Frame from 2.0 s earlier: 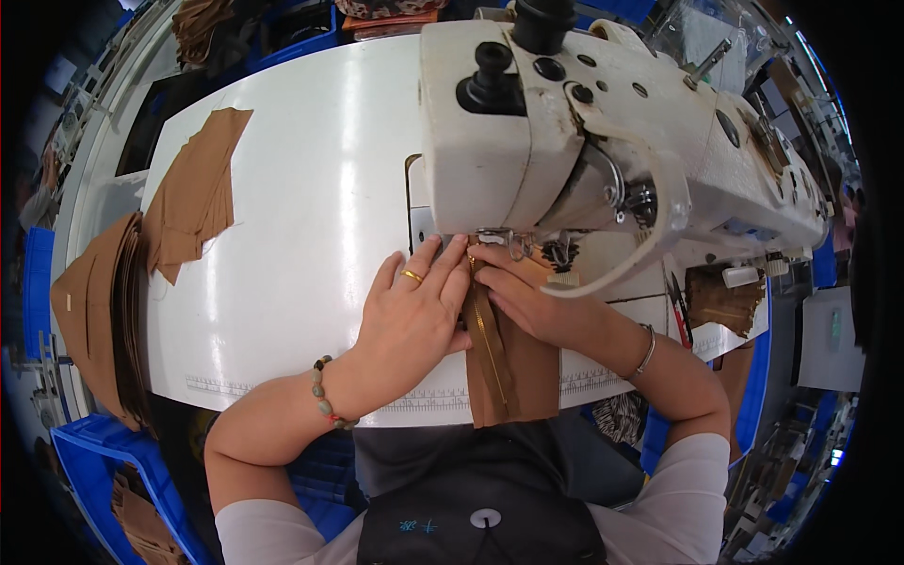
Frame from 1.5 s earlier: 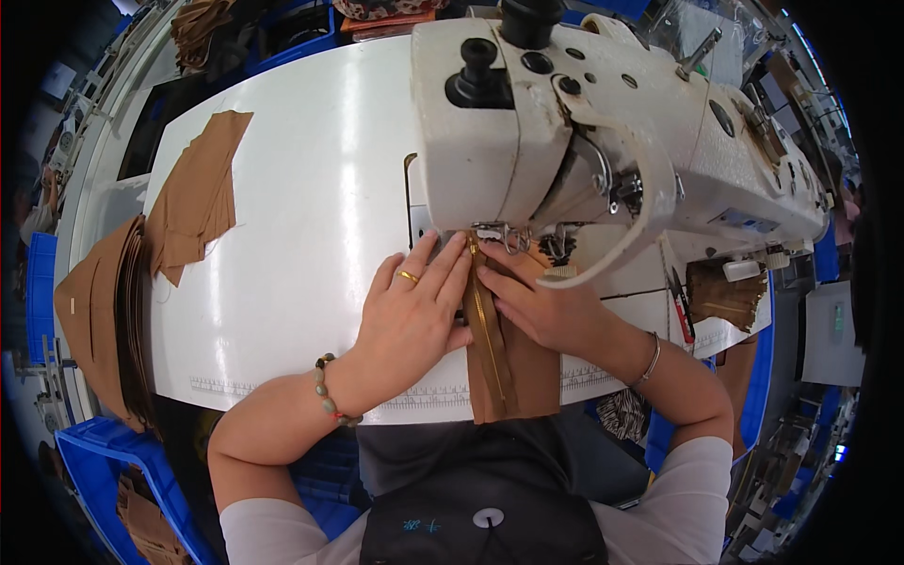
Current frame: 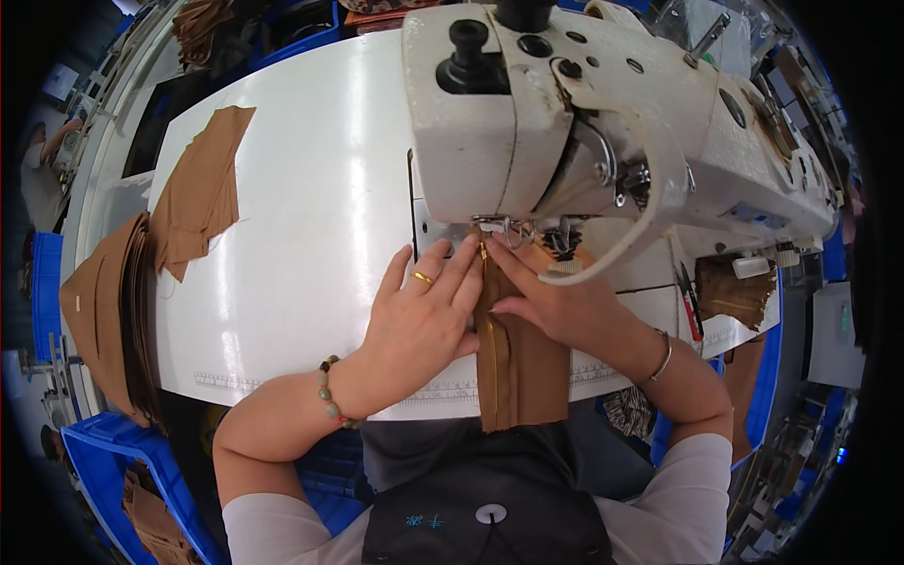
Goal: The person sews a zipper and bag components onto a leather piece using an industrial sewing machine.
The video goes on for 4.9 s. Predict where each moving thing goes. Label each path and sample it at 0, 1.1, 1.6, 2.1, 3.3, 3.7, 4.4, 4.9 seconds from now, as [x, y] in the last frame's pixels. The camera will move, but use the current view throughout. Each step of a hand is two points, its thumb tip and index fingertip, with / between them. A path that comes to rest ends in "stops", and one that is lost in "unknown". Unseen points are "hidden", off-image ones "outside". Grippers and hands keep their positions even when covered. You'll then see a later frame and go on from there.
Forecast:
gold zipper on brown fabric strip: [517, 343] [516, 312] [515, 308] [517, 307] [521, 318] [521, 321] [523, 316] [530, 344]
brown leather panel with zipper slot: [93, 308] [93, 308] [93, 308] [93, 308] [94, 311] [80, 308] [173, 345] [317, 446]
left hand: [468, 339]/[475, 260] [461, 304]/[487, 264] [469, 383]/[486, 342] [470, 383]/[485, 346] [123, 313]/[116, 310] [59, 307]/[63, 322] [241, 320]/[234, 271] [449, 435]/[454, 353]
right hand: [499, 315]/[492, 245] [505, 421]/[500, 396] [498, 418]/[491, 404] [498, 429]/[498, 414] [500, 321]/[492, 250] [499, 324]/[493, 250] [500, 319]/[493, 249] [504, 311]/[493, 253]

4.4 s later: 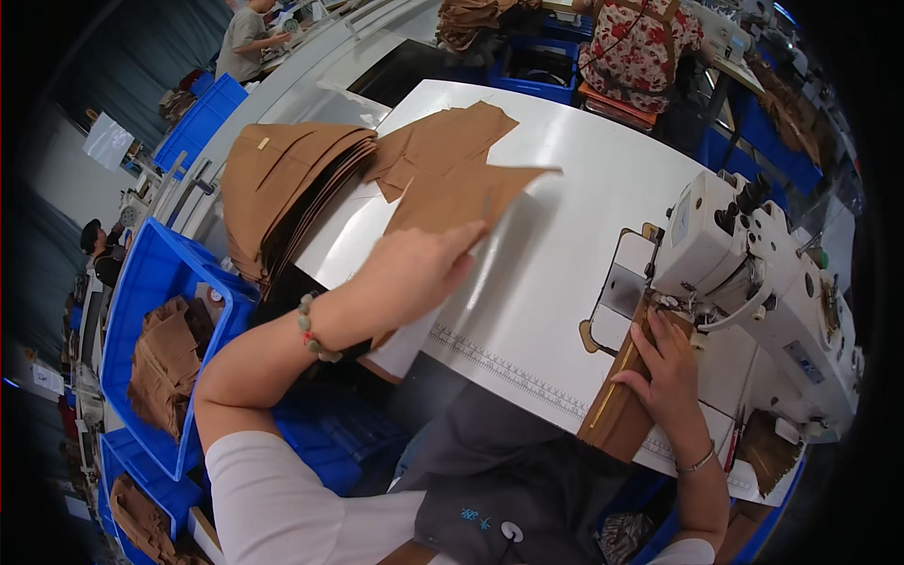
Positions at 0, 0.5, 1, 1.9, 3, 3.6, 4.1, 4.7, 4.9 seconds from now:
gold zipper on brown fabric strip: [630, 384] [623, 406] [585, 422] [586, 423] [611, 377] stops
brown leather panel with zipper slot: [438, 233] [523, 362] [600, 409] [594, 389] [601, 349] [599, 346] [604, 344] [613, 341] [621, 340]
left hand: [462, 259]/[479, 225] [564, 424]/[594, 372] [590, 409]/[628, 366] [599, 351]/[633, 314] [616, 317]/[629, 286] [605, 333]/[631, 306] [603, 334]/[631, 313] [591, 333]/[627, 314] [592, 329]/[629, 315]
right hand: [613, 378]/[637, 326] [619, 374]/[636, 328] [627, 360]/[634, 320] [621, 378]/[628, 342] [622, 380]/[631, 326] [627, 378]/[637, 323] [627, 378]/[633, 331] stops

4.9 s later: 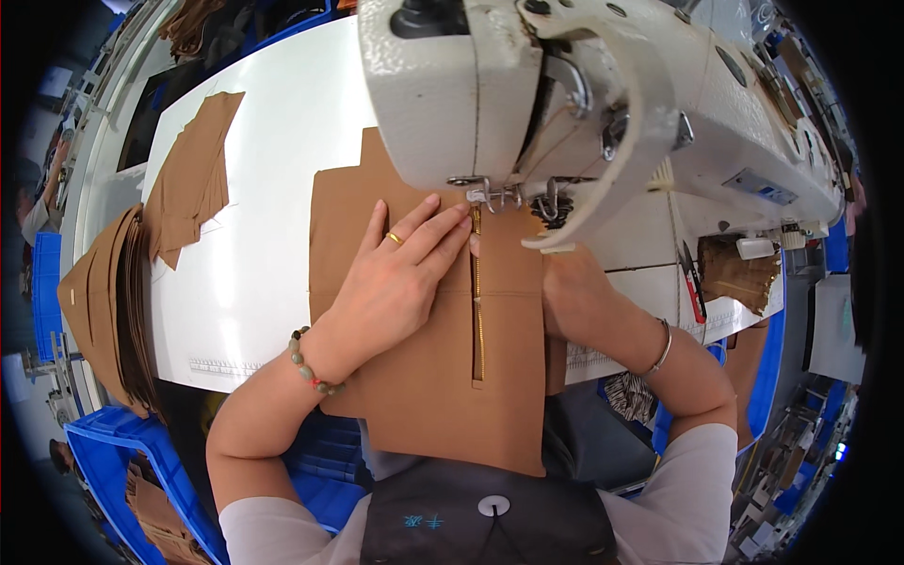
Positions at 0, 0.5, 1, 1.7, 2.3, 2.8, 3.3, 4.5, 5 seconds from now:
left hand: [428, 264]/[464, 221] [453, 261]/[463, 222] [468, 285]/[463, 223] [474, 284]/[466, 221] [471, 281]/[469, 220] [473, 287]/[465, 219] [475, 296]/[462, 219] [477, 295]/[463, 220] [476, 308]/[482, 253]
right hand: [509, 291]/[479, 242] [522, 283]/[495, 247] [492, 288]/[493, 244] [520, 288]/[525, 257] [844, 208]/[838, 206] [826, 231]/[823, 218] [520, 215]/[514, 208] [575, 173]/[570, 176] [506, 245]/[492, 229]

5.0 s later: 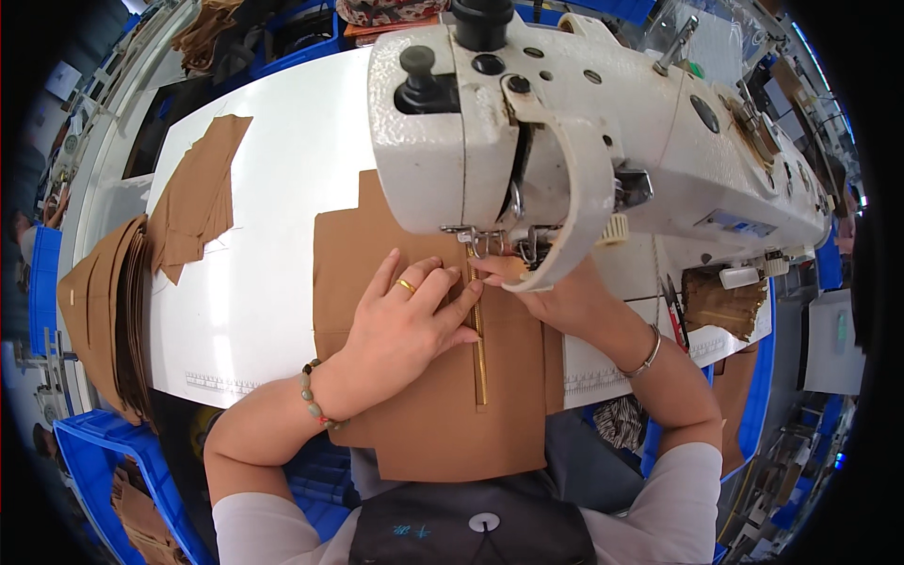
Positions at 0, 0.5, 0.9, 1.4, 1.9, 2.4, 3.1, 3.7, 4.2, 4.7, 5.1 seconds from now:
gold zipper on brown fabric strip: [479, 333] [476, 320] [477, 314] [477, 317] [479, 321] stops
left hand: [468, 339]/[476, 287] [479, 451]/[478, 383] [444, 405]/[447, 393] [443, 390]/[434, 403] [456, 428]/[459, 395] [453, 435]/[478, 406] [453, 436]/[478, 406] [482, 471]/[469, 409] [460, 420]/[461, 391] [471, 390]/[465, 296] [469, 398]/[464, 297]
right hand: [499, 279]/[486, 264] [511, 314]/[517, 297] [539, 405]/[551, 397] [488, 412]/[487, 401] [496, 430]/[492, 413] [491, 447]/[480, 420] [492, 450]/[482, 426] [550, 410]/[552, 400] [493, 430]/[487, 407] [493, 430]/[489, 410] [494, 366]/[496, 296]

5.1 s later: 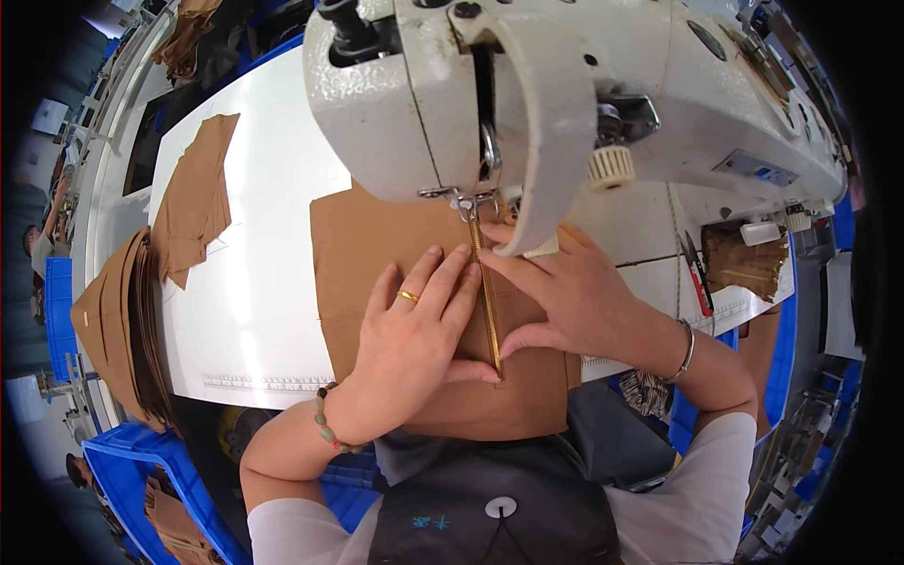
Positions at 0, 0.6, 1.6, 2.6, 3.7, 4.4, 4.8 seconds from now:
gold zipper on brown fabric strip: [489, 299] [486, 283] [481, 271] [476, 229] [473, 224] hidden hidden
brown leather panel with zipper slot: [441, 297] [436, 284] [438, 268] [426, 228] [428, 226] [414, 207] [401, 205]
left hand: [485, 375]/[470, 269] [481, 352]/[468, 243] [483, 372]/[469, 279] [474, 312]/[452, 232] [474, 328]/[476, 282] [458, 266]/[462, 232] [473, 285]/[465, 235]
right hand: [508, 340]/[504, 265] [504, 333]/[495, 252] [516, 366]/[496, 285] [501, 308]/[506, 256] [498, 310]/[492, 270] [499, 267]/[495, 231] [503, 273]/[495, 242]

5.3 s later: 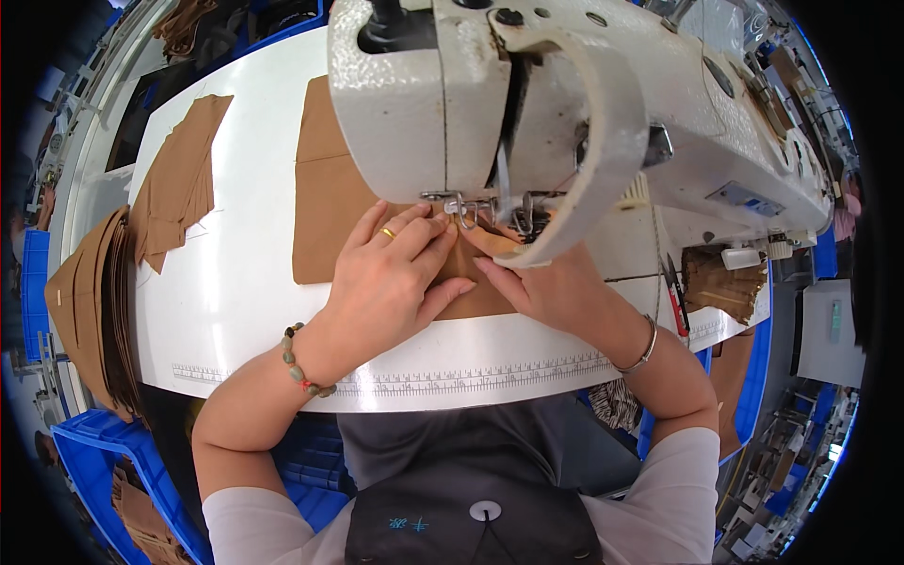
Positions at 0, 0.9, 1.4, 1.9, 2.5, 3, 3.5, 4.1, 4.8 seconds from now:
gold zipper on brown fabric strip: hidden hidden hidden hidden [562, 214] [546, 214] [555, 207] [532, 205] [554, 214]
brown leather panel with zipper slot: [384, 201] [366, 197] [354, 197] [356, 192] [543, 211] [546, 233] [547, 229] [535, 225] [557, 225]
left hand: [459, 285]/[443, 232] [459, 288]/[445, 231] [459, 280]/[446, 227] [459, 279]/[441, 225] [444, 264]/[443, 227] [439, 270]/[437, 241] [453, 287]/[429, 252] [415, 275]/[455, 230] [487, 249]/[507, 227]
right hand: [487, 274]/[474, 233] [489, 266]/[484, 233] [492, 257]/[498, 252] [486, 257]/[487, 235] [482, 286]/[487, 259] [491, 314]/[500, 296] [823, 190]/[819, 189] [820, 229]/[806, 212] [571, 361]/[565, 341]

